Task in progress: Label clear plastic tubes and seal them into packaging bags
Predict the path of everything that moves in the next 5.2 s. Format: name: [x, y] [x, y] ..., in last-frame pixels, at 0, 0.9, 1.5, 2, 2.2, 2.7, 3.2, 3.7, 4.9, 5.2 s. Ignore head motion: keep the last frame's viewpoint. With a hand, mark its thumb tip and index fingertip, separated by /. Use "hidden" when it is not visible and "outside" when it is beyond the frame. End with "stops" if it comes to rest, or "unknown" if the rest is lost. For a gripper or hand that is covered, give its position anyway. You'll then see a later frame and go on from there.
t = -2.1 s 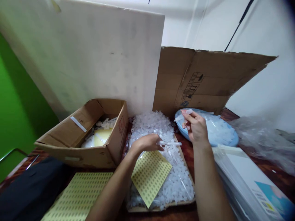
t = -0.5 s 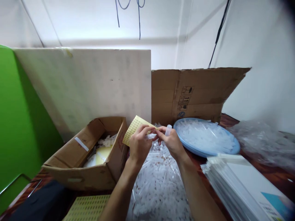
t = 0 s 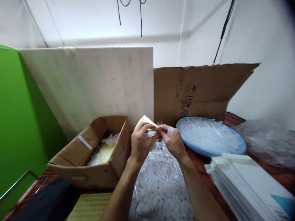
small yellow sticker sheet: [144, 125] [142, 125] [141, 125] [141, 125] [140, 125] [140, 126] [137, 133] [136, 145] [164, 172] [164, 172]
clear plastic tube: [151, 134] [148, 132] [149, 131] [151, 133] [152, 133] [152, 134] [149, 133] [148, 132] [153, 123] [166, 124]
clear plastic tube: [170, 131] [169, 131] [165, 132] [163, 134] [163, 135] [162, 134] [163, 136] [162, 134] [167, 134] [169, 127]
left hand: [156, 130]/[157, 129] [153, 129]/[154, 131] [159, 129]/[159, 134] [161, 131]/[160, 135] [160, 131]/[159, 135] [160, 131]/[159, 131] [164, 131]/[165, 132] [161, 129]/[162, 133] [150, 124]/[146, 125] [167, 130]/[164, 127]
right hand: [157, 128]/[154, 130] [157, 129]/[153, 130] [159, 130]/[154, 130] [159, 131]/[153, 132] [159, 132]/[153, 132] [160, 133]/[153, 132] [159, 137]/[151, 136] [153, 136]/[146, 133] [168, 121]/[169, 124] [170, 120]/[169, 115]

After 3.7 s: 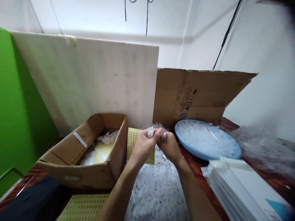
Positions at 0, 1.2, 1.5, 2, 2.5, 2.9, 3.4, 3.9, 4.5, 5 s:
small yellow sticker sheet: [136, 145] [163, 175] stops
clear plastic tube: [151, 133] [155, 124] [169, 125] [198, 127] [204, 126] [203, 122] [173, 126] [160, 135] [154, 146] [152, 145]
clear plastic tube: [164, 136] [169, 135] [172, 128] [202, 130] [210, 128] [208, 125] [178, 132] [171, 134] [188, 127] [164, 140]
packaging bag with white and teal card: hidden hidden hidden hidden hidden [169, 149] [158, 153] [152, 153] [155, 149] [154, 146]
white adhesive backing strip: hidden hidden hidden hidden hidden hidden [176, 128] [170, 125] [171, 124] [167, 118]
left hand: [165, 130]/[165, 134] [152, 124]/[148, 125] [171, 131]/[167, 128] [196, 137]/[194, 137] unknown
right hand: [155, 137]/[147, 133] [171, 122]/[171, 125] [174, 121]/[172, 117] [204, 120]/[199, 117] [216, 117]/[210, 112] [213, 116]/[209, 113] [183, 120]/[182, 118] [171, 129]/[167, 126] [196, 120]/[198, 118] [179, 125]/[172, 127]

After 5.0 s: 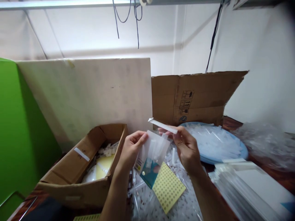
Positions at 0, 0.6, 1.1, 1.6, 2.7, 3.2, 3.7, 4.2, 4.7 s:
packaging bag with white and teal card: [153, 157] [151, 157] [147, 140] [167, 164] [169, 163] [174, 158] [169, 158] [173, 157] [173, 157]
white adhesive backing strip: [163, 126] [163, 130] [150, 115] [160, 132] [154, 140] [146, 137] [156, 137] [115, 150] hidden
left hand: [149, 135]/[150, 138] [147, 138]/[148, 141] [145, 132]/[145, 131] [161, 141]/[164, 135] [157, 140]/[155, 141] [147, 132]/[146, 133] [156, 135]/[156, 141] [110, 144]/[111, 144] [109, 142]/[108, 144]
right hand: [175, 133]/[169, 134] [176, 139]/[156, 146] [163, 133]/[162, 128] [160, 136]/[154, 139] [157, 141]/[152, 146] [166, 134]/[164, 141] [161, 137]/[156, 141] [168, 134]/[164, 137] [167, 134]/[164, 137]

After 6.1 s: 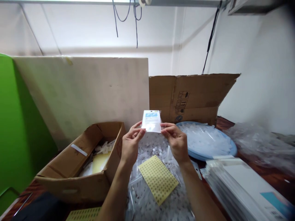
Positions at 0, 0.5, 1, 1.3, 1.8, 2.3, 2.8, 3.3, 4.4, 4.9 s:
packaging bag with white and teal card: [152, 122] [155, 117] [154, 117] [154, 116] [154, 117] [153, 120] [149, 123] [157, 130] [160, 128] hidden
left hand: [145, 130]/[145, 130] [145, 129]/[144, 129] [149, 131]/[147, 132] [147, 131]/[145, 134] [146, 130]/[144, 135] [146, 129]/[144, 133] [144, 130]/[144, 131] [149, 133]/[149, 134] [150, 139]/[141, 146] [151, 136]/[146, 148]
right hand: [162, 130]/[162, 133] [167, 129]/[170, 131] [166, 130]/[168, 131] [166, 130]/[167, 132] [165, 130]/[166, 134] [160, 132]/[163, 135] [160, 135]/[163, 138] [166, 132]/[165, 138] [172, 126]/[171, 132] [187, 135]/[186, 139]

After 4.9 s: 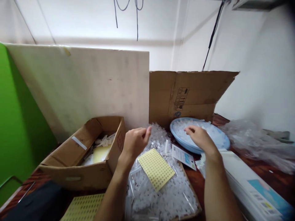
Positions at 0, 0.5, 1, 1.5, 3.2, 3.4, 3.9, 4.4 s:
clear plastic tube: hidden hidden hidden hidden [153, 131] [154, 132] [170, 128] [160, 127]
left hand: [151, 129]/[145, 141] [169, 149]/[168, 152] [162, 161]/[163, 157] [166, 161]/[167, 162] [153, 126]/[154, 127] [153, 127]/[156, 129] [159, 154]/[160, 152] [148, 128]/[148, 130]
right hand: [185, 130]/[183, 133] [184, 141]/[184, 144] [183, 132]/[179, 129] [173, 140]/[170, 141] unknown

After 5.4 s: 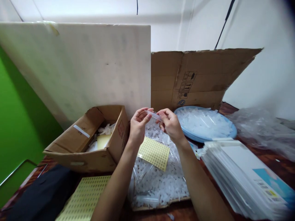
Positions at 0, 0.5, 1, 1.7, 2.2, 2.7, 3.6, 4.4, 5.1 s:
packaging bag with white and teal card: [194, 149] [194, 149] [194, 149] [194, 149] [194, 149] [171, 127] [150, 116] [155, 135] [138, 120]
clear plastic tube: [154, 115] [151, 118] [126, 112] [130, 115] [162, 121] [177, 113] [163, 108] hidden hidden
small translucent tube cap: [171, 217] [171, 217] [169, 207] [166, 156] hidden hidden hidden hidden hidden
left hand: [151, 115]/[147, 109] [150, 118]/[146, 112] [122, 104]/[125, 99] [128, 104]/[134, 111] [154, 116]/[159, 115] [168, 128]/[167, 129] [144, 110]/[148, 114] [154, 120]/[155, 129] [143, 115]/[140, 117]
right hand: [158, 112]/[157, 115] [154, 116]/[153, 122] [164, 186]/[169, 192] [171, 159]/[166, 149] [164, 122]/[161, 121] [179, 115]/[177, 116] [165, 113]/[163, 112] [166, 120]/[164, 116] [155, 142]/[152, 140]

